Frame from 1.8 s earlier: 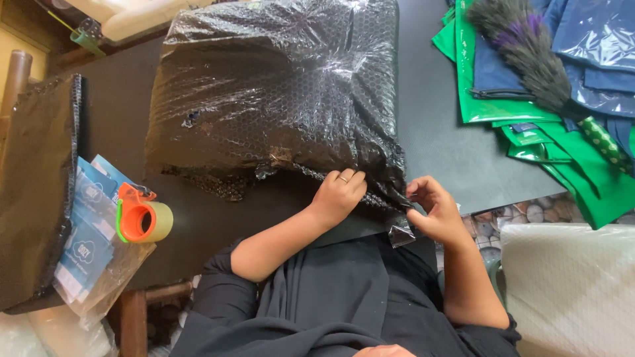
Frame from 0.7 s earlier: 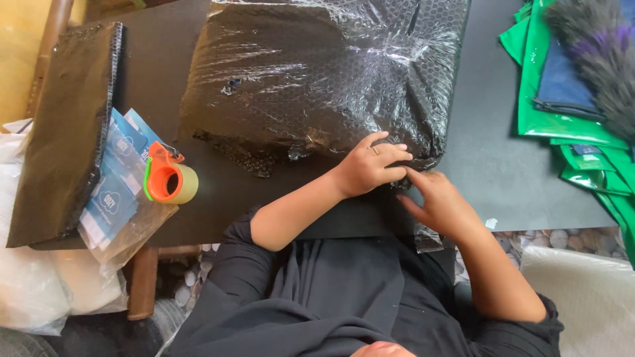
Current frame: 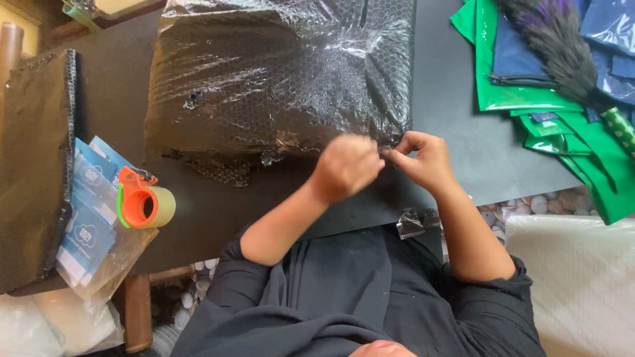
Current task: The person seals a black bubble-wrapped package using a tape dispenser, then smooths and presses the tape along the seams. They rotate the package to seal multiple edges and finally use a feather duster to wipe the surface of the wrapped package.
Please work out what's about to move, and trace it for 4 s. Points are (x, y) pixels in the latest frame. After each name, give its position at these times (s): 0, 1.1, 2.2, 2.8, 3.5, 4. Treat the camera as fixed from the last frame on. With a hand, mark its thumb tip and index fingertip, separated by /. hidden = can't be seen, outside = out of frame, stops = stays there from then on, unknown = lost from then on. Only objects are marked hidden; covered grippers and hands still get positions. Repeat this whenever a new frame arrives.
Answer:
black bubble-wrapped package: (286, 71) (284, 79) (284, 79) (284, 79) (284, 79) (300, 66)
piece of clear tape: (433, 217) (438, 221) (359, 156) hidden hidden hidden
left hand: (383, 164)/(380, 155) (400, 178)/(399, 147) (402, 179)/(401, 163) (398, 175)/(400, 184) (393, 195)/(396, 181) (170, 147)/(151, 133)
right hand: (385, 152)/(397, 156) (442, 229)/(444, 227) (377, 145)/(370, 144) (368, 139)/(367, 128) (372, 143)/(367, 130) (412, 112)/(419, 88)

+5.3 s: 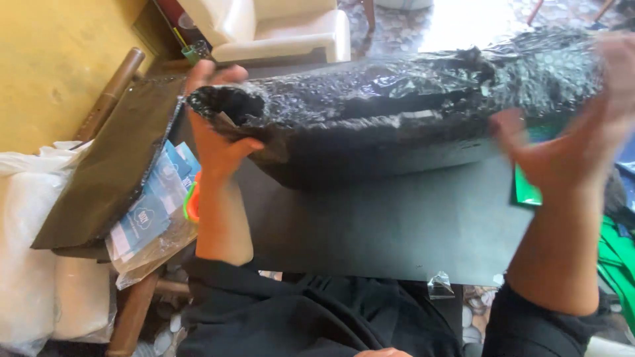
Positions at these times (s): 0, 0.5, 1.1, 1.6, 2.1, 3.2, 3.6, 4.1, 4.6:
black bubble-wrapped package: (392, 114) (413, 107) (403, 100) (401, 105) (403, 107) (395, 103) (391, 101) (389, 97) (367, 112)
left hand: (258, 144)/(222, 77) (243, 127)/(239, 118) (243, 98)/(241, 115) (239, 96)/(238, 108) (229, 90)/(227, 87) (221, 92)/(206, 80) (244, 135)/(253, 108) (273, 112)/(268, 78) (252, 89)/(261, 71)
right hand: (461, 120)/(527, 60) (294, 140)/(279, 90) (293, 72)/(282, 69) (341, 81)/(342, 71) (334, 65)/(360, 68) (330, 83)/(338, 79) (334, 83)/(340, 79) (436, 107)/(440, 109) (494, 298)/(502, 298)

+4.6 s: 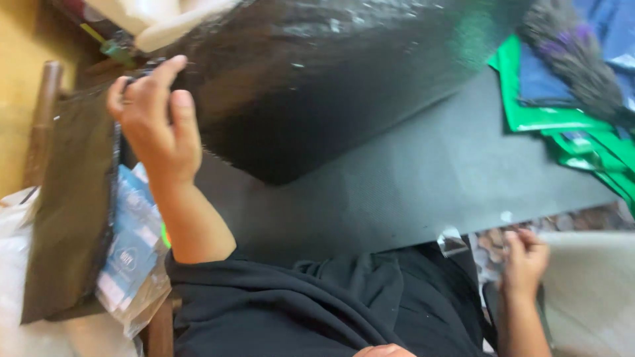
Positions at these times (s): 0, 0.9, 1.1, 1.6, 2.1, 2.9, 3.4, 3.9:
black bubble-wrapped package: (332, 74) (350, 50) (344, 52) (359, 77) (343, 68) (362, 54) (383, 95) (413, 133)
piece of clear tape: (451, 242) (450, 235) (418, 230) (166, 130) (198, 121) (192, 122) (216, 158) (272, 221)
left hand: (180, 91)/(186, 61) (198, 94)/(195, 62) (202, 99)/(197, 65) (213, 146)/(209, 114) (216, 162)/(198, 128) (217, 151)/(202, 118) (270, 211)/(216, 178) (291, 253)/(266, 236)
right hand: (507, 232)/(514, 229) (457, 236)/(453, 235) (425, 226)/(429, 221) (230, 114)/(222, 105) (229, 133)/(206, 107) (223, 129)/(209, 96) (482, 114)/(550, 52) unknown

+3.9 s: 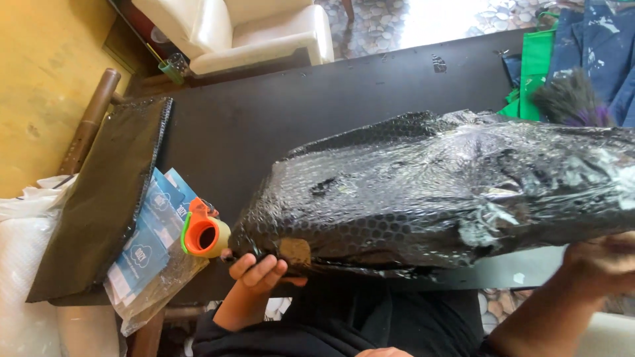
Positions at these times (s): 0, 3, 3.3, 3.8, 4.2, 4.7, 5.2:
black bubble-wrapped package: (437, 193) (379, 143) stops
gray and purple feather duster with green handle: (575, 107) (575, 107) outside outside outside (632, 49) (360, 99)
left hand: (303, 285)/(284, 265) (356, 169)/(347, 135) (378, 115)/(378, 96) (389, 108)/(384, 107) (371, 103)/(366, 83) (253, 179)/(238, 160) (281, 211)/(264, 190)

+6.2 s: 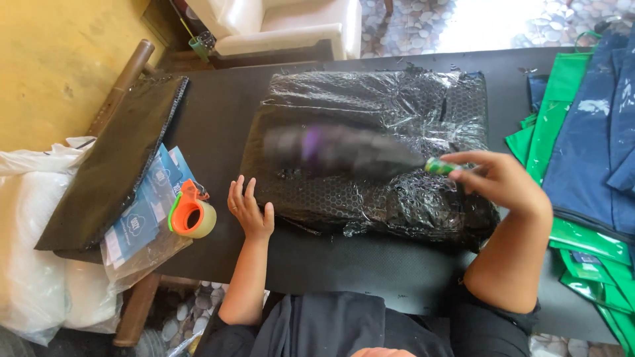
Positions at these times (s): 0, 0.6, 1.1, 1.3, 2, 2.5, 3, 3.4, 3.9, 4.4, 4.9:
gray and purple feather duster with green handle: (352, 152) (411, 126) (500, 71) (511, 60) (515, 62) (418, 136) (413, 145) (416, 205) (427, 202) (415, 187) (452, 107)
left hand: (267, 201)/(253, 181) (267, 202)/(253, 180) (386, 178)/(392, 137) (395, 139)/(391, 125) (385, 120)/(387, 121) (298, 142)/(290, 121) (271, 168)/(257, 150) (265, 186)/(266, 173) (368, 246)/(365, 223) (361, 233)/(365, 221) (360, 233)/(364, 221)
right hand: (452, 177)/(441, 162) (508, 166)/(502, 160) (555, 139)/(554, 137) (562, 141)/(564, 137) (564, 146)/(572, 137) (525, 170)/(520, 169) (535, 174)/(526, 170) (546, 217)/(536, 204) (565, 226)/(557, 214) (546, 210)/(536, 197) (555, 182)/(551, 169)

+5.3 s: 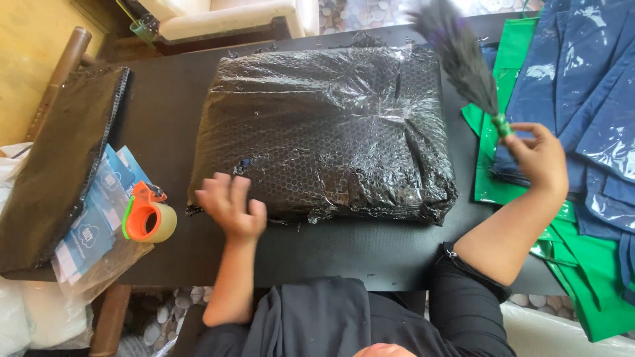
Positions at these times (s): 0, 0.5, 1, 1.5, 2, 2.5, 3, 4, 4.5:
black bubble-wrapped package: (324, 135) (324, 135) (328, 109) (321, 112) (316, 122) (306, 127) stops
gray and purple feather duster with green handle: (466, 64) (470, 85) (470, 85) (470, 85) (470, 85) outside (330, 57) (260, 148) (310, 146)
left hand: (252, 201)/(245, 180) (194, 179)/(195, 168) (115, 186)/(67, 151) (199, 159)/(189, 153) (181, 172)/(186, 154) (178, 173)/(192, 149) (179, 168)/(197, 146) (172, 172)/(193, 150) (172, 171)/(204, 154)
right hand: (507, 137)/(510, 130) (453, 119)/(452, 114) (479, 126)/(479, 127) (439, 140)/(438, 114) (497, 160)/(508, 151) (466, 108)/(482, 94) (375, 96)/(380, 85) (359, 130)/(356, 119) (425, 132)/(419, 128)

